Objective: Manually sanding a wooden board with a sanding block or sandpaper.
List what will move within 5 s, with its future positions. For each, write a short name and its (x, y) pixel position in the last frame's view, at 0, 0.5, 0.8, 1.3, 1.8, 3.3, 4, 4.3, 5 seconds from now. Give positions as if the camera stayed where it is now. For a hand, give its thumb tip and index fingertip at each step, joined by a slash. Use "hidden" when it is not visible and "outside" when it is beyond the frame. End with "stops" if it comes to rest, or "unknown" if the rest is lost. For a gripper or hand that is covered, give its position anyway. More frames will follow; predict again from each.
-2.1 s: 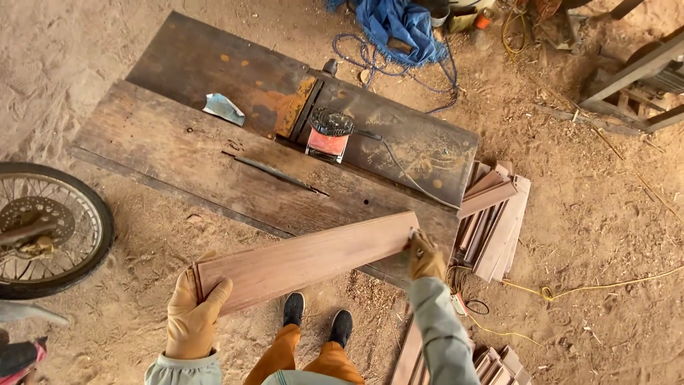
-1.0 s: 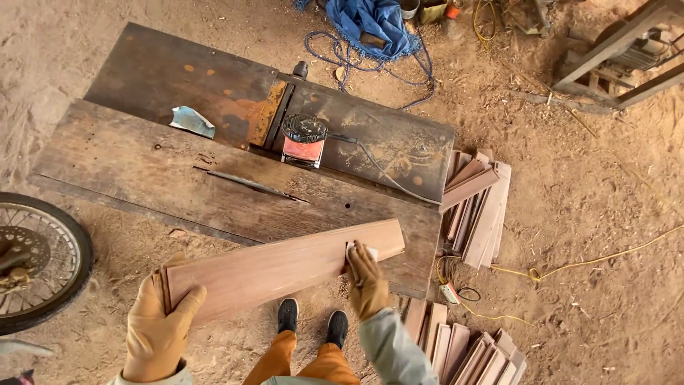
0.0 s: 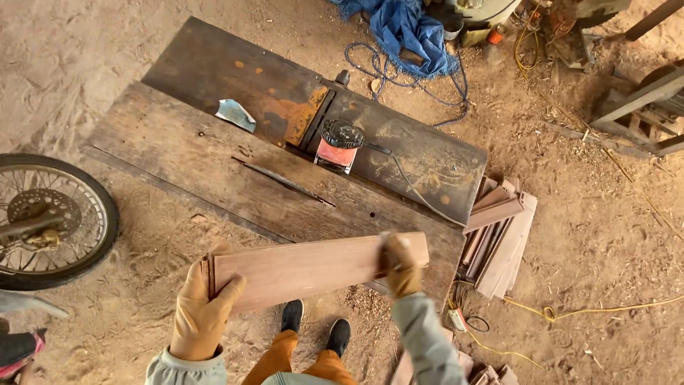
reddish wooden board: (318, 266) (380, 275) (400, 300) (444, 305) (518, 318) (412, 262) (429, 265) (466, 275) (406, 268)
folded white sandpaper: (393, 245) (332, 265) (416, 276) (457, 279) (472, 274) (432, 250) (458, 253) (388, 244) (440, 252)
left hand: (238, 280)/(224, 249) (308, 306)/(292, 252) (355, 324)/(352, 281) (407, 305)/(408, 271) (435, 310)/(454, 270) (351, 274)/(340, 226) (375, 270)/(364, 237) (386, 272)/(392, 232) (345, 275)/(333, 243)
right hand: (388, 242)/(383, 240) (324, 290)/(325, 259) (398, 298)/(412, 274) (433, 297)/(455, 280) (445, 303)/(480, 291) (433, 262)/(439, 246) (453, 265)/(456, 251) (381, 273)/(400, 244) (426, 259)/(438, 245)

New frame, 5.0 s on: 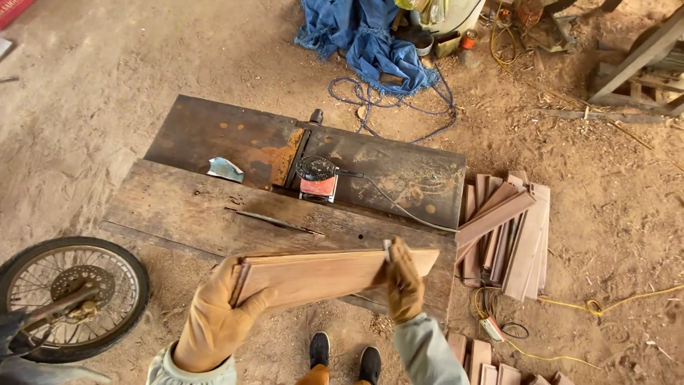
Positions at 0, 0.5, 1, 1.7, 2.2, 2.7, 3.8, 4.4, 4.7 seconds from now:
reddish wooden board: (333, 274) (326, 271) (327, 271) (368, 275) (372, 280) (327, 277) (306, 299) (311, 286) (311, 288)
folded white sandpaper: (391, 255) (415, 244) (412, 248) (291, 257) (324, 263) (347, 256) (419, 249) (281, 297) (412, 254)
left hand: (273, 289)/(261, 262) (267, 290)/(257, 258) (267, 292)/(258, 257) (303, 288)/(298, 259) (305, 302)/(299, 271) (271, 296)/(258, 273) (233, 338)/(220, 310) (227, 323)/(216, 314) (231, 320)/(225, 310)
right hand: (381, 263)/(386, 248) (406, 251)/(408, 239) (414, 256)/(415, 242) (296, 279)/(286, 256) (321, 286)/(318, 265) (355, 259)/(349, 239) (415, 255)/(417, 245) (325, 278)/(318, 279) (403, 258)/(402, 248)

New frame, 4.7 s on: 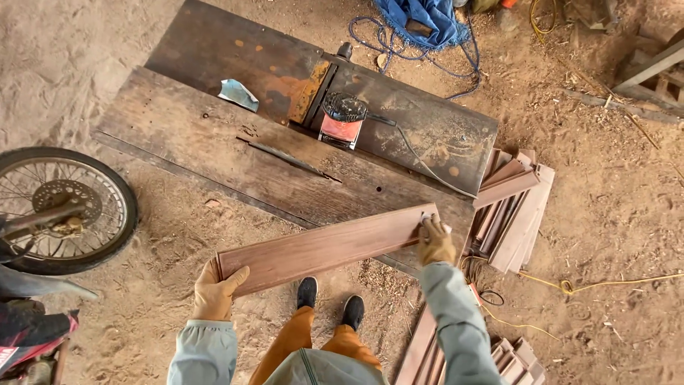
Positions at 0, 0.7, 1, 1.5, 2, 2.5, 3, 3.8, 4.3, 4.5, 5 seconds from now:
folded white sandpaper: (433, 226) (359, 249) (442, 224) (447, 227) (449, 228) (435, 217) (407, 214) (413, 228) (374, 220) (436, 208) (430, 218)
left hand: (244, 270)/(236, 259) (252, 266)/(244, 257) (250, 266)/(241, 256) (248, 268)/(239, 258) (250, 274)/(242, 263) (256, 264)/(247, 254) (256, 262)/(248, 251) (253, 264)/(244, 254) (254, 260)/(247, 250) stops
right hand: (423, 228)/(422, 218) (379, 240)/(375, 230) (418, 235)/(422, 228) (427, 236)/(430, 225) (434, 228)/(438, 222) (431, 216)/(432, 213) (410, 212)/(406, 207) (431, 215)/(423, 219) (390, 202)/(389, 204) (423, 204)/(421, 204) (417, 220)/(416, 212)

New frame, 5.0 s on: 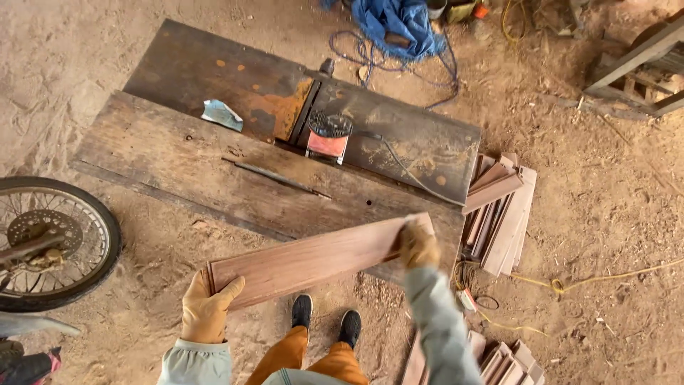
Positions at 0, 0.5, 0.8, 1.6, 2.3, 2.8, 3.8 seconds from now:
reddish wooden board: (322, 258) (321, 259) (321, 258) (332, 254) (338, 243) (351, 228) (348, 226)
folded white sandpaper: (414, 227) (405, 228) (401, 233) (355, 260) (429, 241) (405, 251) (418, 222)
left hand: (239, 279)/(229, 272) (238, 281)/(227, 272) (237, 283)/(228, 273) (246, 273)/(236, 261) (249, 260)/(244, 248) (273, 220)/(273, 200) (341, 240)/(346, 200)
right hand: (401, 230)/(400, 222) (391, 237)/(388, 230) (387, 234)/(384, 230) (355, 271)/(351, 262) (421, 247)/(423, 241) (396, 256)/(398, 247) (406, 240)/(402, 216)

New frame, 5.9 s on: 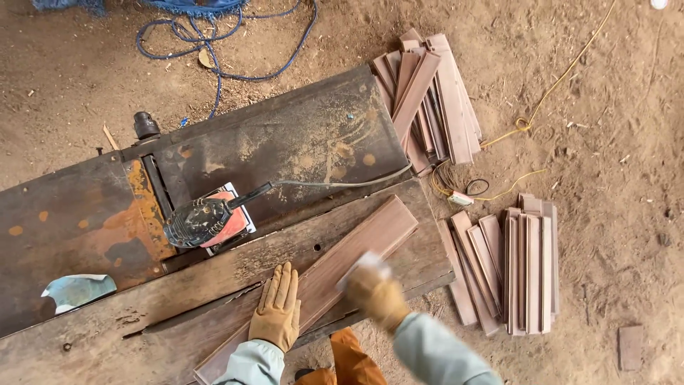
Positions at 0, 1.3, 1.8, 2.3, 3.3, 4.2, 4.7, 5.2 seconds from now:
folded white sandpaper: (363, 272) (366, 258) (357, 271) (388, 232) (387, 209) (376, 211) (351, 236) (404, 209)
left hand: (298, 301)/(292, 271) (299, 299)/(291, 269) (299, 299)/(291, 268) (299, 299)/(291, 268) (297, 298)/(290, 268) (316, 311)/(287, 265) (322, 315)/(289, 266) (323, 318)/(291, 270)
right hand: (362, 272)/(362, 259) (392, 258)/(368, 240) (377, 276)/(342, 261) (381, 274)/(347, 256) (369, 241)/(341, 224) (368, 245)/(349, 223) (359, 248)/(344, 238) (397, 242)/(380, 227)

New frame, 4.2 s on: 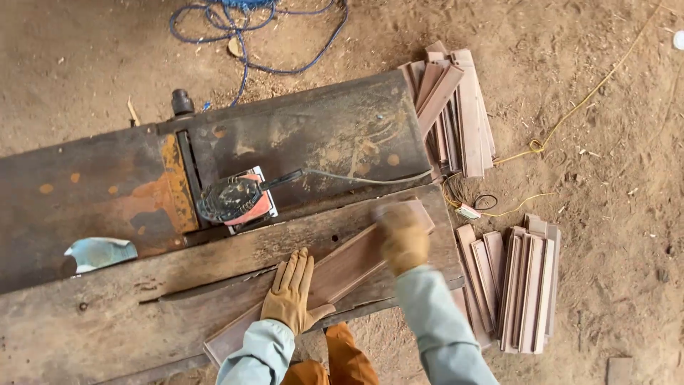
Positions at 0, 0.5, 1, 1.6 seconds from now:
reddish wooden board: (325, 281) (331, 282) (332, 286) (344, 282)
folded white sandpaper: (398, 215) (371, 236) (423, 217) (404, 253)
left hand: (331, 305)/(308, 256) (336, 310)/(310, 258) (337, 312)/(311, 261) (261, 353)/(211, 337)
right hand: (385, 247)/(370, 224) (377, 249)/(365, 237) (412, 248)/(397, 232) (396, 273)/(386, 255)

